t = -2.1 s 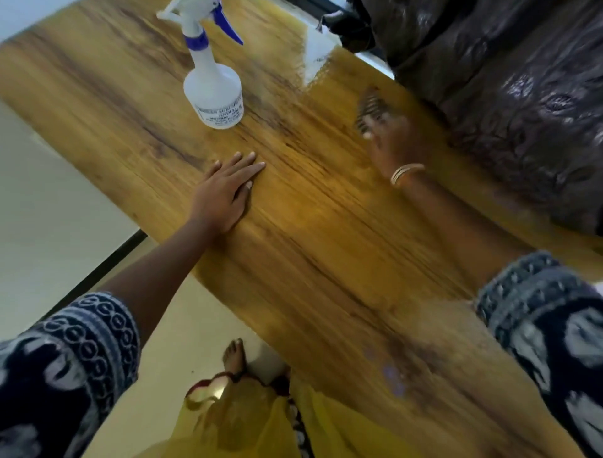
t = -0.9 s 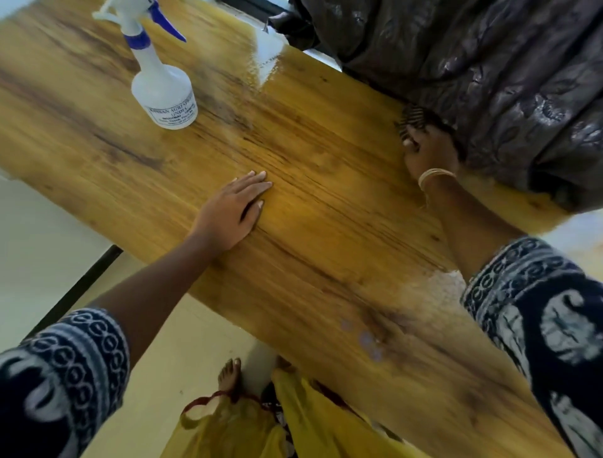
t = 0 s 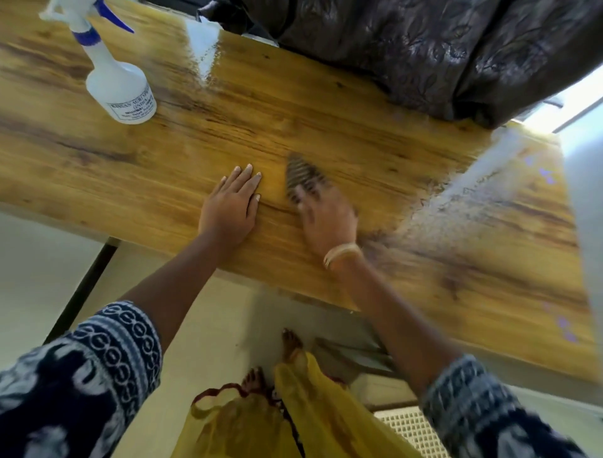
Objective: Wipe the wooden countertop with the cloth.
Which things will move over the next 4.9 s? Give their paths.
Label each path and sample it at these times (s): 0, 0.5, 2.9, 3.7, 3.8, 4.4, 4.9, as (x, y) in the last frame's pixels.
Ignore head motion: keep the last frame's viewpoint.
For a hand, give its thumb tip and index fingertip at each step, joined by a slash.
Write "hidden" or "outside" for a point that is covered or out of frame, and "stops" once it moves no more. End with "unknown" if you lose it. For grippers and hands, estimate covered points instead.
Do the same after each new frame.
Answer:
dark striped cloth: (303, 178) (462, 233) (379, 84) (482, 126) (424, 120) (503, 135) (555, 146)
left hand: (253, 195)/(254, 175) (274, 228)/(273, 202) (320, 133)/(317, 116) (333, 142)/(340, 119) (361, 147)/(368, 125) (413, 159)/(413, 138) (411, 158)/(412, 137)
right hand: (305, 203)/(302, 187) (433, 243)/(448, 232) (359, 86)/(360, 72) (461, 136)/(465, 125) (423, 144)/(422, 129) (486, 146)/(493, 141) (528, 147)/(549, 147)

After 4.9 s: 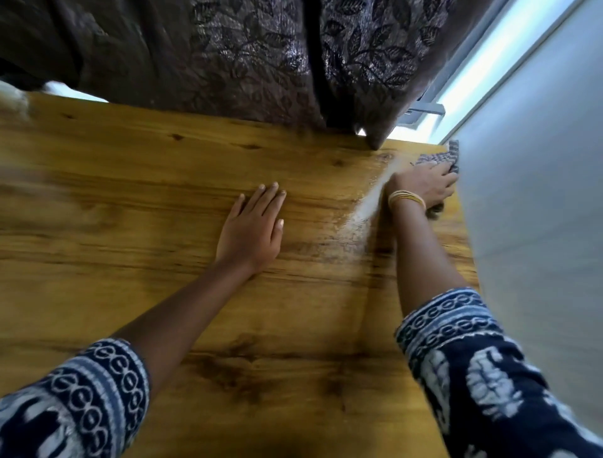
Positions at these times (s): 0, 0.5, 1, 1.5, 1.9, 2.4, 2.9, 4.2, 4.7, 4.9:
dark striped cloth: (441, 165) (448, 209) (374, 193) (463, 265) (277, 289) (330, 311) (492, 375) (362, 404) (469, 386) (294, 341)
left hand: (277, 220)/(277, 191) (278, 219)/(277, 191) (277, 220)/(277, 192) (259, 244)/(263, 221) (232, 347)/(234, 311) (236, 378)/(235, 332) (231, 373)/(236, 331) stops
right hand: (414, 170)/(436, 165) (425, 220)/(448, 211) (352, 219)/(358, 205) (445, 285)/(462, 274) (283, 325)/(282, 298) (308, 350)/(321, 320) (471, 404)/(495, 384) (313, 444)/(341, 412) (424, 388)/(452, 374) (282, 389)/(294, 355)

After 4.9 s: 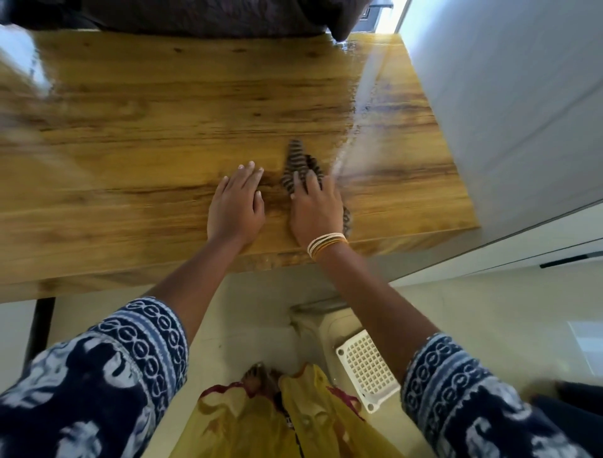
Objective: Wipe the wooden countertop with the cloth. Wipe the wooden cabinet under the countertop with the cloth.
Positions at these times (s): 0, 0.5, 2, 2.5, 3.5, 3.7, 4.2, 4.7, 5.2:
dark striped cloth: (301, 168) (398, 146) (405, 171) (403, 175) (374, 247) (284, 240) (338, 232) (424, 224) (444, 223)
left hand: (255, 192)/(255, 169) (254, 192)/(255, 168) (249, 193)/(253, 169) (253, 190)/(258, 168) (167, 252)/(181, 226) (166, 249)/(176, 223) (269, 250)/(271, 222) (305, 248)/(310, 216) (313, 272)/(312, 218)
right hand: (298, 204)/(303, 185) (368, 162)/(378, 149) (397, 191)/(405, 176) (396, 186)/(406, 177) (336, 247)/(353, 233) (286, 254)/(285, 241) (340, 239)/(345, 227) (422, 235)/(428, 220) (416, 235)/(436, 225)

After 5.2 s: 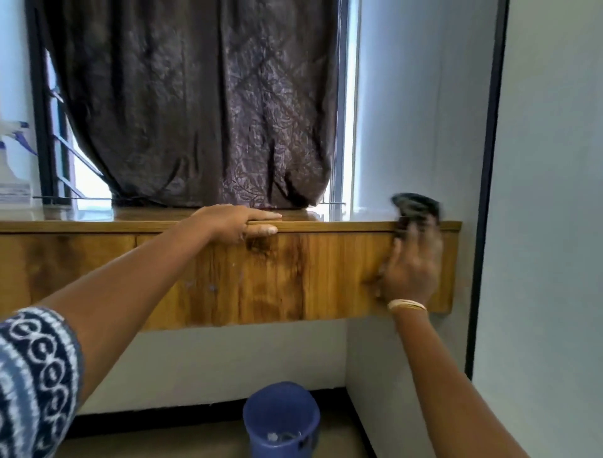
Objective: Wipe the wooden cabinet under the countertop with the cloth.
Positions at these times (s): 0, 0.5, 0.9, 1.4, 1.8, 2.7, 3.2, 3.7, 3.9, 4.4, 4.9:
dark striped cloth: (416, 211) (447, 246) (445, 296) (329, 244) (421, 246) (352, 242) (347, 249) (109, 269) (236, 237) (106, 232) (48, 236)
left hand: (282, 229)/(285, 216) (281, 227)/(284, 213) (280, 226)/(283, 212) (280, 227)/(281, 214) (276, 227)/(281, 213) (134, 220)/(151, 212) (92, 228)/(110, 211) (83, 228)/(101, 210) (60, 227)/(80, 209) (47, 225)/(71, 210) (24, 227)/(52, 211)
right hand: (402, 240)/(414, 224) (424, 251)/(443, 241) (417, 295)/(438, 284) (316, 269)/(328, 237) (402, 260)/(424, 242) (320, 251)/(337, 230) (327, 265)/(340, 245) (138, 289)/(126, 272) (249, 265)/(253, 246) (103, 262)/(98, 235) (82, 259)/(63, 242)

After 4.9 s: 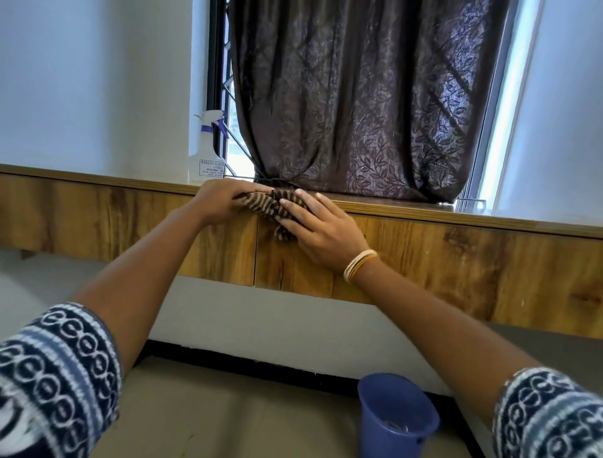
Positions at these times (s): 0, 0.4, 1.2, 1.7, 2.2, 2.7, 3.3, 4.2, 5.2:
dark striped cloth: (276, 208) (256, 275) (370, 225) (577, 256) (458, 262) (271, 243) (249, 288) (250, 188) (183, 195)
left hand: (258, 198)/(270, 186) (257, 195)/(267, 185) (313, 214)/(312, 193) (370, 229)/(342, 203) (340, 227)/(342, 193) (236, 212)/(239, 185) (234, 209)/(238, 183) (210, 201)/(223, 186) (94, 243)/(141, 252)
right hand: (298, 230)/(284, 214) (285, 264)/(269, 252) (365, 252)/(363, 233) (550, 269)/(577, 252) (427, 275)/(435, 265) (281, 266)/(274, 250) (276, 296)/(257, 284) (268, 203)/(259, 191) (210, 215)/(197, 202)

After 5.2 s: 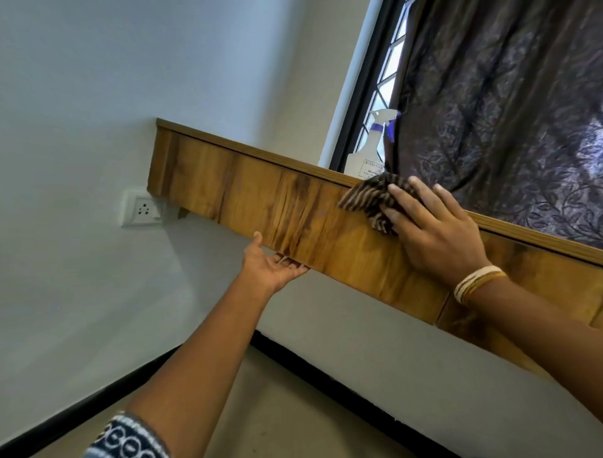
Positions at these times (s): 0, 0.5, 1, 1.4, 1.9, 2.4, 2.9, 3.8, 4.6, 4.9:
dark striped cloth: (377, 198) (339, 187) (270, 206) (253, 247) (234, 238) (204, 167) (208, 176) (339, 176) (440, 216) (433, 291)
left hand: (264, 226)/(296, 245) (252, 213)/(259, 225) (245, 221)/(251, 226) (213, 209)/(231, 217) (212, 212)/(228, 215) (215, 214)/(225, 213) (212, 218)/(227, 218) (274, 180)/(275, 148) (341, 215)/(355, 172) (345, 230)/(358, 177)
right hand: (404, 229)/(390, 209) (369, 206)/(347, 180) (292, 213)/(282, 191) (273, 257)/(260, 240) (252, 244)/(244, 225) (212, 184)/(207, 163) (227, 189)/(226, 173) (345, 183)/(343, 166) (471, 239)/(463, 219) (459, 305)/(443, 283)

